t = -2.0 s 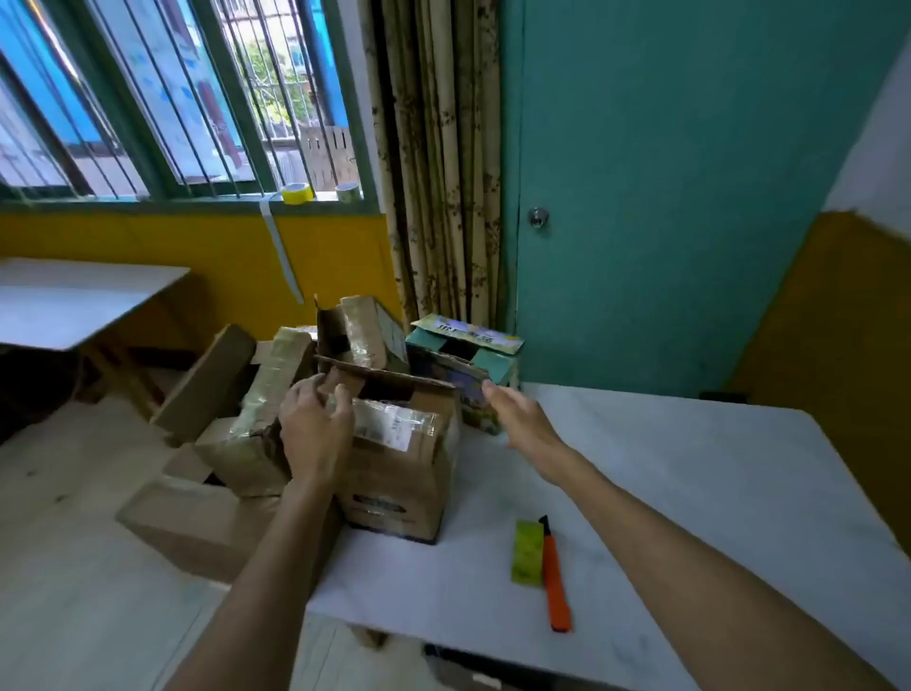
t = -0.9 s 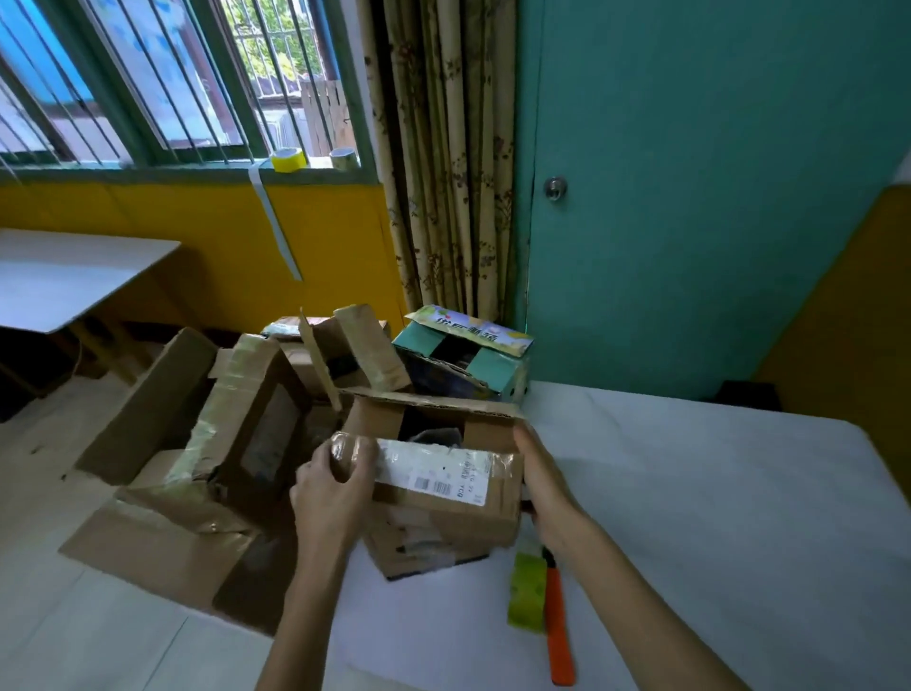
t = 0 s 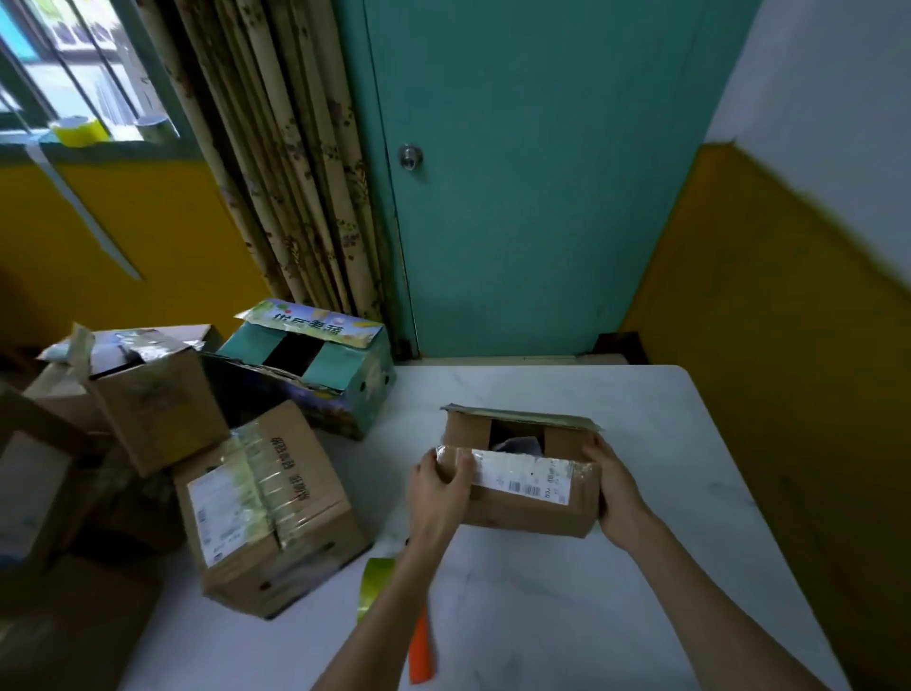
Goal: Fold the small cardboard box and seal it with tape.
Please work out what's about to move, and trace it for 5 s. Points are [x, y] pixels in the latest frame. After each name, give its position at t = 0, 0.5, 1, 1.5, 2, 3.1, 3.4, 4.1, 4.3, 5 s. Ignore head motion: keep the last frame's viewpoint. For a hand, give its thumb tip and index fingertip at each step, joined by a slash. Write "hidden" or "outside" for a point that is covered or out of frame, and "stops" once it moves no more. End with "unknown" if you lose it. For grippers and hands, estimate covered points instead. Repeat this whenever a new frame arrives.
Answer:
small cardboard box with white label: [520, 474] [514, 485] [510, 492] [507, 491] [500, 490] stops
yellowish roll of clear tape: [374, 586] [374, 586] [374, 586] [374, 586] [374, 586] [374, 586] [386, 598] [389, 606] [402, 594] [408, 567]
left hand: [469, 452]/[459, 459] [473, 473]/[451, 469] [441, 427]/[425, 414] [496, 475]/[474, 436] [497, 474]/[473, 436] [439, 477]/[430, 455] [385, 542]/[366, 576] [371, 569]/[378, 602] [379, 567]/[400, 604] [413, 553]/[409, 565]
right hand: [584, 440]/[572, 433] [583, 446]/[568, 447] [560, 456]/[553, 455] [522, 462]/[547, 431] [502, 463]/[525, 443] [510, 453]/[526, 424] [509, 489]/[490, 490] [375, 599]/[373, 607] [390, 582]/[381, 586] [381, 552]/[401, 581]

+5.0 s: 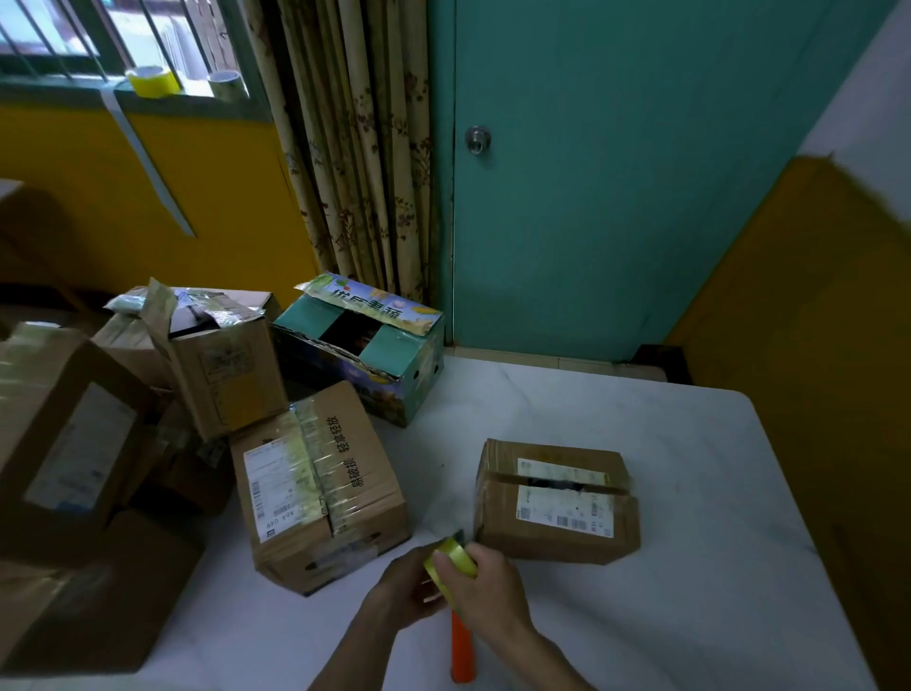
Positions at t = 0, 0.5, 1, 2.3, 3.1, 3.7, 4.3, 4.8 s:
yellowish roll of clear tape: [450, 567] [500, 573] [554, 490] [534, 441] [538, 432] [542, 433] [583, 450] [680, 494]
left hand: [457, 554]/[452, 566] [457, 537]/[465, 542] [441, 469]/[453, 469] [461, 492]/[468, 501] [480, 454]/[472, 434] [528, 467]/[520, 440] [542, 477]/[523, 451] [546, 491]/[524, 457]
right hand: [434, 553]/[451, 585] [478, 577]/[501, 597] [535, 479]/[577, 497] [507, 442]/[561, 428] [509, 430]/[562, 423] [506, 432]/[560, 420] [544, 442]/[594, 442] [623, 476]/[684, 483]

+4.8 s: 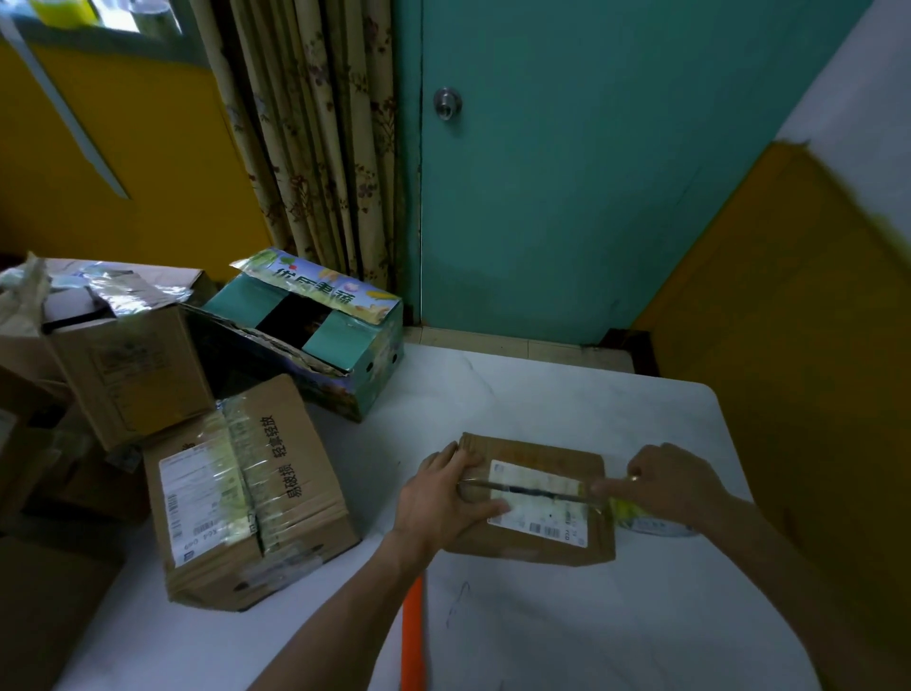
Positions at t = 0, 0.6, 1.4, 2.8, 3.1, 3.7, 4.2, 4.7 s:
small cardboard box with white label: [530, 500] [549, 499] [559, 492] [550, 499] [542, 491] [531, 507] [537, 492] [547, 487]
yellowish roll of clear tape: [648, 514] [641, 517] [657, 533] [623, 553] [641, 516] [526, 485] [609, 491] [660, 511]
left hand: [505, 500]/[484, 460] [533, 448]/[508, 417] [557, 471]/[539, 425] [497, 458]/[469, 421] [467, 462]/[453, 440] [504, 446]/[500, 421] [503, 423]/[507, 405] [504, 425]/[506, 405]
right hand: [587, 486]/[650, 494] [587, 492]/[644, 496] [613, 508]/[670, 519] [599, 526]/[605, 553] [601, 489]/[639, 521] [485, 459]/[497, 466] [543, 457]/[587, 464] [595, 470]/[661, 493]

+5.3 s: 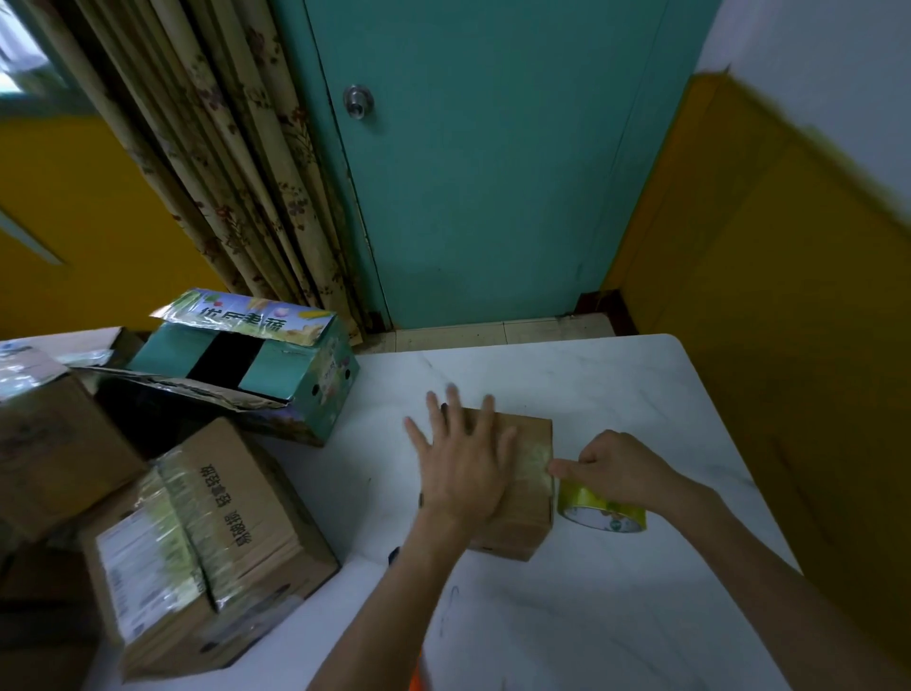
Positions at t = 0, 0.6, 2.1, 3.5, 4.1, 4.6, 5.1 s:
small cardboard box with white label: [495, 484] [486, 482] [443, 481] [462, 494] [459, 497] [456, 501] [442, 515]
yellowish roll of clear tape: [601, 507] [588, 514] [607, 512] [592, 510] [582, 505] [582, 529] [566, 556]
left hand: [511, 423]/[488, 387] [546, 436]/[526, 402] [436, 426]/[430, 404] [491, 458]/[474, 431] [524, 466]/[499, 432] [537, 484]/[501, 449] [536, 498]/[502, 486]
right hand: [547, 465]/[607, 477] [551, 466]/[588, 500] [558, 474]/[607, 503] [541, 485]/[601, 489] [546, 483]/[593, 495] [553, 531]/[568, 532] [536, 561]/[552, 570]

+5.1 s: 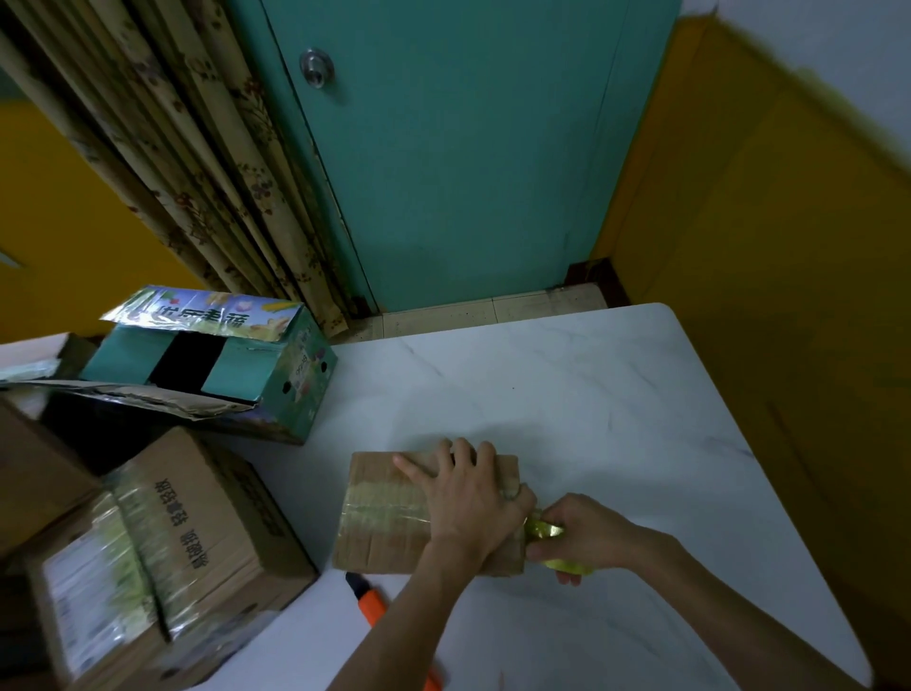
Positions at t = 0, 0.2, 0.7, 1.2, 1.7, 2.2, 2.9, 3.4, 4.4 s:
small cardboard box with white label: [427, 513] [428, 513] [413, 505] [393, 502] [391, 501] [396, 502] [419, 485] [415, 492] [415, 492]
yellowish roll of clear tape: [558, 547] [558, 550] [570, 523] [487, 495] [516, 493] [507, 504] [495, 519] [498, 522] [501, 525]
left hand: [525, 489]/[489, 477] [524, 488]/[488, 476] [505, 455]/[479, 444] [407, 450]/[401, 429] [408, 455]/[405, 431] [334, 464]/[348, 452] [498, 472]/[478, 420] [497, 481]/[481, 421] [496, 486]/[482, 425]
right hand: [527, 555]/[544, 563] [526, 553]/[554, 561] [535, 519]/[572, 531] [456, 495]/[517, 479] [506, 434]/[556, 476] [452, 423]/[469, 467] [499, 425]/[518, 483] [514, 452]/[526, 500] [515, 521]/[518, 459]

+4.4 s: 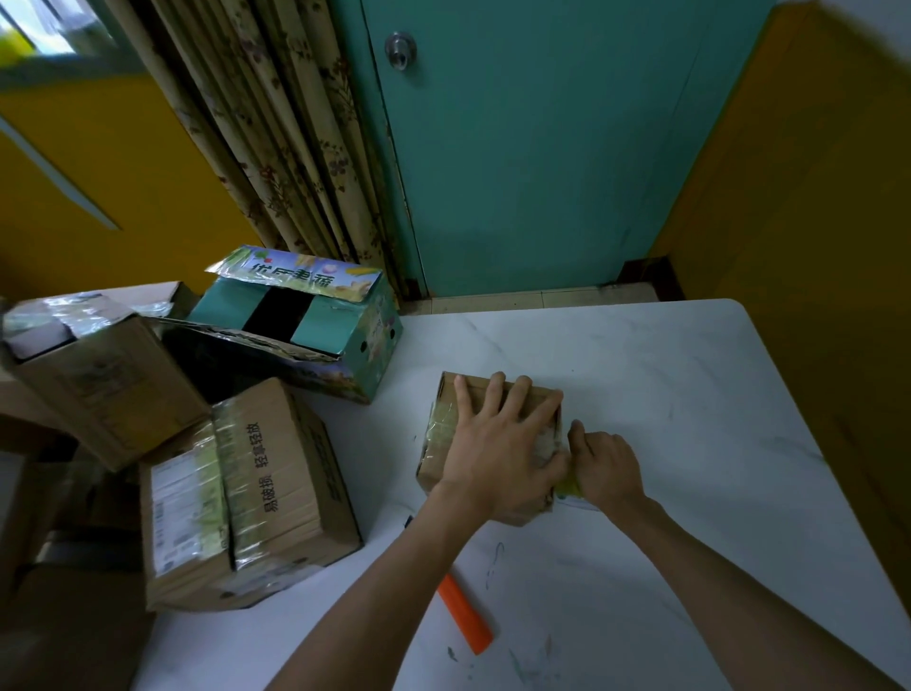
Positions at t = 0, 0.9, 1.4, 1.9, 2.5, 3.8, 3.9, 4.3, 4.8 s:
yellowish roll of clear tape: [571, 486] [567, 510] [567, 510] [567, 510] [567, 510] [567, 510] [567, 510] [567, 510] [570, 530]
orange utility knife: [457, 601] [457, 601] [441, 577] [630, 625] [619, 505] [641, 465] [632, 476] [643, 495] [643, 495]
left hand: [570, 447]/[556, 392] [562, 450]/[554, 393] [554, 437]/[554, 394] [529, 417]/[534, 383] [537, 428]/[543, 394] [541, 433]/[540, 395] stops
right hand: [572, 494]/[580, 434] [654, 506]/[636, 504] [456, 603]/[457, 542] [629, 656]/[617, 640] [630, 517]/[620, 489] [645, 491]/[653, 477] [637, 503]/[642, 489] [594, 482]/[593, 470] [538, 505]/[537, 470]

